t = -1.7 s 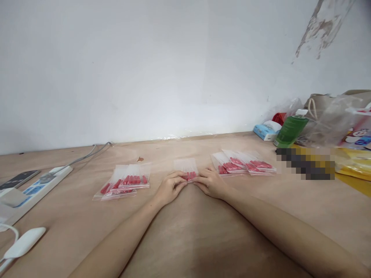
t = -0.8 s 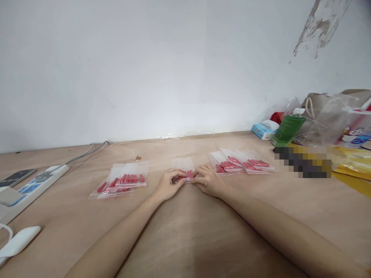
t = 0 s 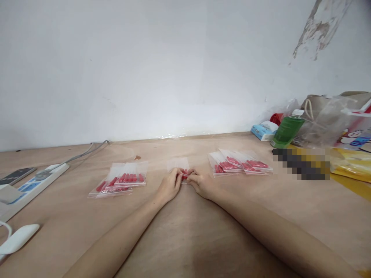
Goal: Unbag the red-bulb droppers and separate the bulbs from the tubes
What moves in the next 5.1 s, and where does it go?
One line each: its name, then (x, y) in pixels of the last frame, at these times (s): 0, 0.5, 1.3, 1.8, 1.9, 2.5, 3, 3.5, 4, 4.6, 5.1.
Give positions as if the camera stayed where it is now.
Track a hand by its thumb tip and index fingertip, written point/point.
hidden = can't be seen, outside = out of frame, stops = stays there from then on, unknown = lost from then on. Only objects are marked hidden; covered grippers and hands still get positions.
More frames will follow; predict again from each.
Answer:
clear zip bag of droppers: (180, 170) (183, 180) (181, 181) (182, 183) (182, 183) (183, 184) (180, 180) (179, 180) (179, 179) (182, 182) (183, 183)
first pair of red-bulb droppers: hidden hidden hidden hidden hidden (191, 179) (197, 169) (214, 150) (202, 168) stops
left hand: (182, 174)/(183, 177) (179, 181)/(181, 171) (178, 187)/(179, 173) (180, 189)/(180, 174) (179, 190)/(180, 174) (180, 189)/(181, 176) (172, 185)/(176, 176) (173, 185)/(177, 176) (173, 185)/(176, 175) (177, 188)/(182, 178) (180, 188)/(184, 179)
right hand: (189, 181)/(188, 185) (191, 179)/(192, 179) (190, 179)/(189, 172) (192, 177)/(193, 174) (191, 178)/(193, 175) (192, 178)/(193, 178) (201, 170)/(203, 165) (216, 151)/(212, 148) (203, 175)/(201, 169) (192, 182)/(192, 181) (191, 185)/(187, 182)

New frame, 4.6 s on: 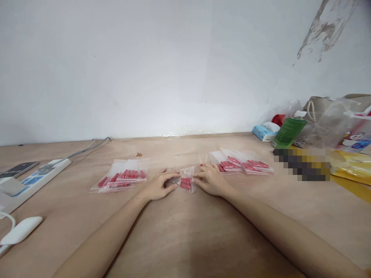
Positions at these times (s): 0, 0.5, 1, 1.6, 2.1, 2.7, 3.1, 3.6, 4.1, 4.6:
red-bulb droppers: hidden hidden (188, 181) (202, 162) (211, 158) (212, 159) (208, 163) stops
red-bulb dropper: hidden hidden hidden (180, 179) (180, 179) (180, 179) (180, 179) (185, 187) (188, 185) (217, 153)
left hand: (178, 185)/(182, 176) (181, 185)/(184, 176) (181, 187)/(185, 177) (175, 182)/(177, 172) (176, 181)/(178, 172) (176, 181)/(179, 172) (176, 181)/(178, 170) (183, 190)/(187, 176) (181, 192)/(186, 176) (175, 176)/(176, 171)
right hand: (193, 180)/(192, 179) (192, 183)/(187, 180) (192, 183)/(189, 182) (210, 159)/(205, 162) (212, 160)/(208, 159) (212, 161)/(208, 162) (208, 165)/(207, 165) (192, 190)/(195, 187) (193, 186)/(194, 186) (218, 155)/(218, 154)

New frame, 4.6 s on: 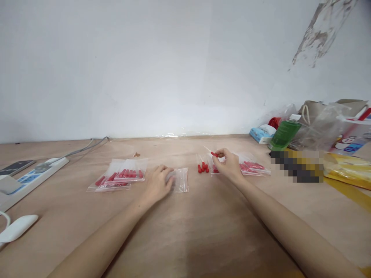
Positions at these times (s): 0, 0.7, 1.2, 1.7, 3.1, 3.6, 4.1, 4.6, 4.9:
clear zip bag of droppers: (177, 180) (166, 168) (147, 169) stops
clear zip bag of droppers: (132, 170) (132, 170) (134, 168) (133, 162) (184, 169) (183, 168) (183, 170) (180, 169) (180, 170)
red-bulb dropper: (214, 154) (206, 165) hidden hidden hidden hidden hidden hidden hidden
left hand: (172, 176)/(174, 171) (162, 176)/(168, 174) (146, 174)/(145, 167) (138, 162)/(138, 165) (182, 184)/(183, 177) (181, 176)/(183, 181) (181, 178)/(181, 182) (188, 182)/(191, 179) (187, 180)/(188, 185)
right hand: (215, 156)/(215, 155) (206, 169)/(205, 166) (203, 170)/(203, 167) (203, 170)/(203, 171) (194, 184)/(189, 177) (193, 179)/(190, 176) (194, 177)/(192, 181) (193, 177)/(190, 181) (192, 180)/(189, 183)

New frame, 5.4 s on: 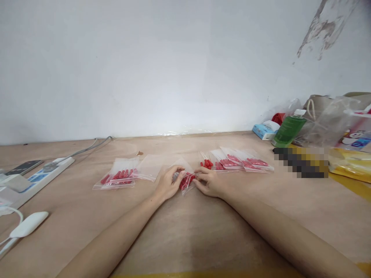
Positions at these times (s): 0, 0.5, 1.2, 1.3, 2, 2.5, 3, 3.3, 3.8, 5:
clear zip bag of droppers: (184, 178) (188, 184) (184, 183) (184, 183) (183, 181) (183, 183) (180, 182) (179, 182) (185, 185) (188, 189)
pair of red-bulb droppers: hidden hidden (188, 180) (188, 180) (206, 162) (201, 155) (198, 161) stops
small bunch of red-bulb droppers: hidden hidden hidden hidden (182, 185) (182, 185) (182, 185) (182, 185) (187, 189) (192, 190)
left hand: (184, 173)/(186, 171) (185, 192)/(188, 180) (181, 192)/(183, 178) (181, 192)/(183, 178) (179, 189)/(180, 176) (179, 191)/(182, 181) (175, 190)/(178, 179) (174, 191)/(179, 180) (180, 191)/(185, 181) unknown
right hand: (196, 182)/(197, 185) (199, 177)/(196, 178) (192, 182)/(189, 180) (192, 182)/(189, 180) (208, 162)/(210, 158) (202, 155)/(196, 153) (198, 167)/(193, 168) (199, 164)/(195, 163) (192, 191)/(191, 186) (199, 199)/(199, 192)

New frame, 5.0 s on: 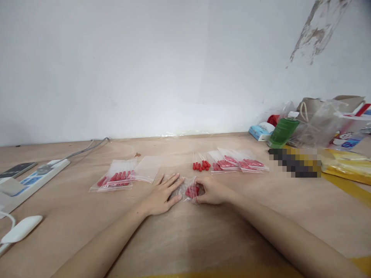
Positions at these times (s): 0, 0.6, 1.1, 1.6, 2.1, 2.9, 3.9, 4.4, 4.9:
clear zip bag of droppers: (186, 190) (187, 189) (187, 187) (183, 192) (182, 192) (151, 167) (148, 168) stops
clear zip bag of droppers: (121, 172) (121, 172) (121, 172) (121, 172) (121, 172) (121, 172) (123, 171) (148, 157) (181, 175)
small bunch of red-bulb droppers: (190, 192) (196, 186) (207, 174) (220, 153) (197, 163) stops
right hand: (197, 200)/(197, 193) (198, 193)/(198, 189) (205, 172)/(207, 172) (221, 152)/(220, 151) (199, 162)/(194, 161) (192, 170)/(195, 161) (197, 163)/(196, 163) (194, 182)/(192, 179) (193, 184)/(192, 186)

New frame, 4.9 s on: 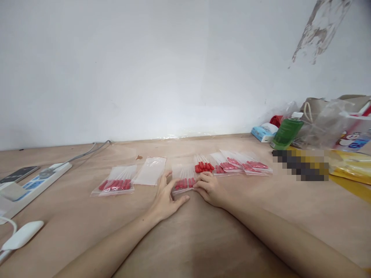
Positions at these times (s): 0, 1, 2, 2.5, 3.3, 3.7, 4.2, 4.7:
clear zip bag of droppers: (184, 178) (183, 180) (182, 179) (190, 192) (191, 196) (191, 196) (189, 193) (190, 192)
pair of red-bulb droppers: hidden hidden hidden hidden (194, 189) (195, 188) (201, 180) (212, 165)
left hand: (187, 196)/(183, 181) (188, 191)/(185, 191) (187, 189)/(189, 193) (185, 190)/(188, 179) (187, 200)/(189, 185) (187, 199)/(189, 186) (183, 195)/(184, 184) (183, 196)/(184, 185)
right hand: (196, 187)/(195, 190) (195, 190)/(190, 192) (195, 190)/(187, 191) (206, 195)/(207, 199) (199, 189)/(198, 186) (200, 190)/(197, 188) (205, 181)/(205, 178) (218, 160)/(218, 160)

